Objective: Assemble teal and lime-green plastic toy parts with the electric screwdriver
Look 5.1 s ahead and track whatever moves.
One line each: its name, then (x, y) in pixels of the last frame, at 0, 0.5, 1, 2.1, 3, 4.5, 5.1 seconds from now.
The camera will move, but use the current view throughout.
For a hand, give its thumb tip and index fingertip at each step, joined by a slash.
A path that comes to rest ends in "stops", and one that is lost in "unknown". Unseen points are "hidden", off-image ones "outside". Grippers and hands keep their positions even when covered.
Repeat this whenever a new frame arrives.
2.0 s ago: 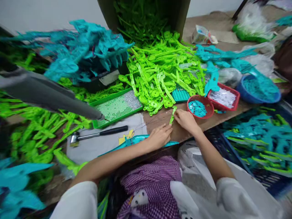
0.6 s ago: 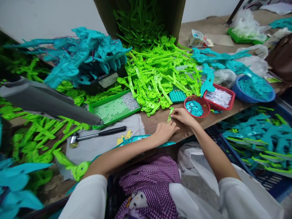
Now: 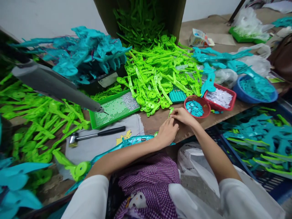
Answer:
lime-green limb base half: (170, 113) (170, 115) (166, 124) stops
left hand: (178, 129)/(175, 128) (174, 131)/(172, 131) (163, 127)/(164, 124) (166, 127)/(163, 129) (167, 128)/(164, 128) stops
right hand: (170, 116)/(171, 117) (170, 116)/(171, 117) (171, 117)/(170, 118) (169, 121)/(171, 117) (170, 121)/(171, 117) (171, 121)/(169, 117) (172, 129)/(165, 124)

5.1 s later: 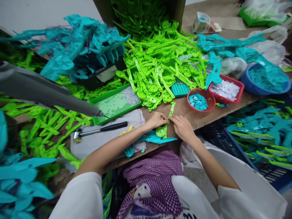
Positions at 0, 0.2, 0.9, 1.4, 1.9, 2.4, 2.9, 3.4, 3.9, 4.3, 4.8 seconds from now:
lime-green limb base half: (169, 119) (170, 118) (169, 119) (169, 119) (169, 119) (168, 120) (168, 120) (168, 120) (167, 123) (166, 126) (166, 125)
left hand: (169, 123)/(167, 122) (169, 123)/(168, 123) (165, 123)/(167, 123) (167, 128)/(167, 126) (167, 128)/(168, 126) (164, 126)/(167, 125) (164, 125)/(166, 124) (163, 127)/(167, 124) (164, 128)/(167, 125) (164, 128)/(166, 125) (160, 134)/(166, 131)
right hand: (175, 124)/(168, 119) (175, 125)/(168, 118) (169, 123)/(170, 120) stops

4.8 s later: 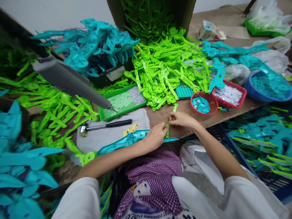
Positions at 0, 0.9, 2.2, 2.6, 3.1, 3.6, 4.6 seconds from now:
teal plastic toy bow body: (132, 137) (132, 137) (132, 137) (132, 137) (131, 138) (129, 138) (131, 149)
left hand: (163, 133)/(168, 130) (165, 132)/(169, 130) (156, 132)/(164, 130) (155, 131)/(158, 131) (155, 136)/(161, 135) (149, 134)/(157, 133) (145, 135)/(154, 135)
right hand: (171, 123)/(172, 122) (170, 124)/(171, 122) (172, 134)/(164, 129) (174, 134)/(163, 129) (174, 135)/(163, 130) (173, 134)/(164, 130) (157, 139)/(153, 134)

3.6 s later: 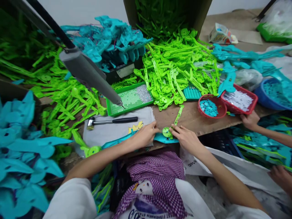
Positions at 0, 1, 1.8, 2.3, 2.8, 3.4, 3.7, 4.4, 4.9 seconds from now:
teal plastic toy bow body: (133, 135) (134, 145) (135, 144) (134, 143) (134, 141) (134, 138) (134, 138) (122, 141) (132, 139)
left hand: (155, 132)/(162, 132) (151, 133)/(159, 134) (149, 131)/(156, 135) (150, 131)/(155, 135) (149, 129)/(157, 133) (149, 120)/(153, 113) (139, 119)/(145, 116) (142, 133)/(148, 133) (129, 122)/(127, 133)
right hand: (179, 135)/(169, 130) (163, 138)/(159, 133) (164, 139)/(160, 134) (165, 139)/(158, 135) (186, 125)/(182, 118) (179, 108)/(177, 106) (182, 86)/(180, 85) (197, 67)/(203, 70) unknown

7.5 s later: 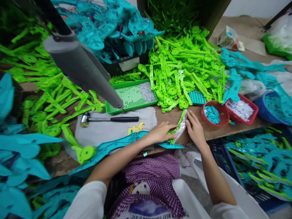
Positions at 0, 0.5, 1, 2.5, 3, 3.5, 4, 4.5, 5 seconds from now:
lime-green limb base half: (178, 125) (178, 124) (178, 123) (179, 119) (179, 119) (178, 121) (178, 120) (178, 122) hidden
lime-green limb cover half: hidden hidden hidden (184, 88) (188, 113) (182, 131) (180, 129) (178, 130) (177, 128)
left hand: (177, 137)/(179, 126) (177, 137)/(179, 126) (177, 136)/(178, 125) (177, 136)/(181, 128) (176, 136)/(179, 130) (176, 136)/(180, 128) (174, 135)/(179, 129) (175, 135)/(175, 132) (172, 133)/(173, 132)
right hand: (188, 122)/(187, 113) (186, 122)/(186, 111) (185, 119)/(183, 111) (183, 93)/(186, 86) (192, 106)/(197, 99) (184, 119)/(184, 117) (184, 116)/(184, 115) (183, 115)/(182, 115) (184, 115)/(182, 108)

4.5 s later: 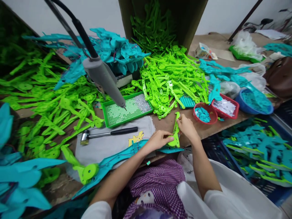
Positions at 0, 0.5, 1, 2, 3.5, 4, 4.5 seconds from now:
left hand: (174, 139)/(173, 136) (171, 137)/(172, 136) (173, 141)/(171, 135) (170, 136)/(167, 135) (170, 141)/(172, 135) (169, 141)/(177, 135) (169, 141)/(177, 135)
right hand: (177, 119)/(177, 120) (179, 119)/(176, 113) (179, 120)/(176, 114) (177, 116)/(174, 111) (184, 123)/(175, 115) stops

